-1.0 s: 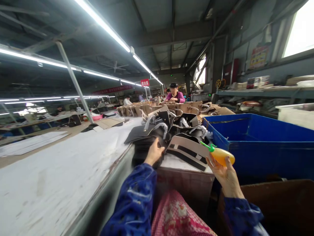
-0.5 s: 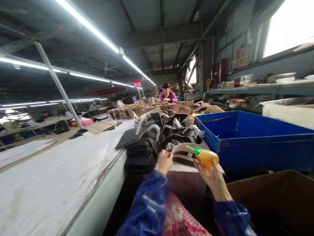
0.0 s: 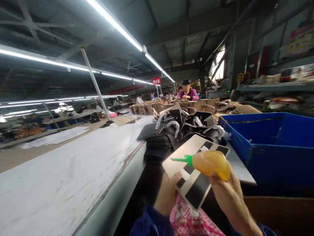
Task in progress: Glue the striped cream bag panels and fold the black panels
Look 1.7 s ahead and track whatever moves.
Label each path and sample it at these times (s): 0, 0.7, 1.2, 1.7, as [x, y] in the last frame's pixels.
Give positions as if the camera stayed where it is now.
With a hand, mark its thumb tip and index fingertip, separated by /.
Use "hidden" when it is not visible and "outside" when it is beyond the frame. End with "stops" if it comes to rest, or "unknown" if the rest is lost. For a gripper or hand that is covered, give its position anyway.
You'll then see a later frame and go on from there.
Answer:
yellow glue bottle with green nozzle: [209, 164] [210, 166] [206, 167] [202, 168]
striped cream bag panel: [195, 170] [195, 174] [190, 171] [186, 174]
left hand: [184, 171]/[184, 164] [177, 175]/[178, 162] [172, 176]/[173, 164] [164, 180]/[163, 170]
right hand: [210, 170]/[214, 155] [200, 176]/[224, 162] unknown

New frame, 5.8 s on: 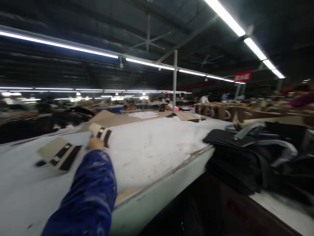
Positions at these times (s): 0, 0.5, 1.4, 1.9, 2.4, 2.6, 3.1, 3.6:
striped cream bag panel: [235, 140] [235, 140] [246, 144] [250, 131] [255, 202] outside outside outside

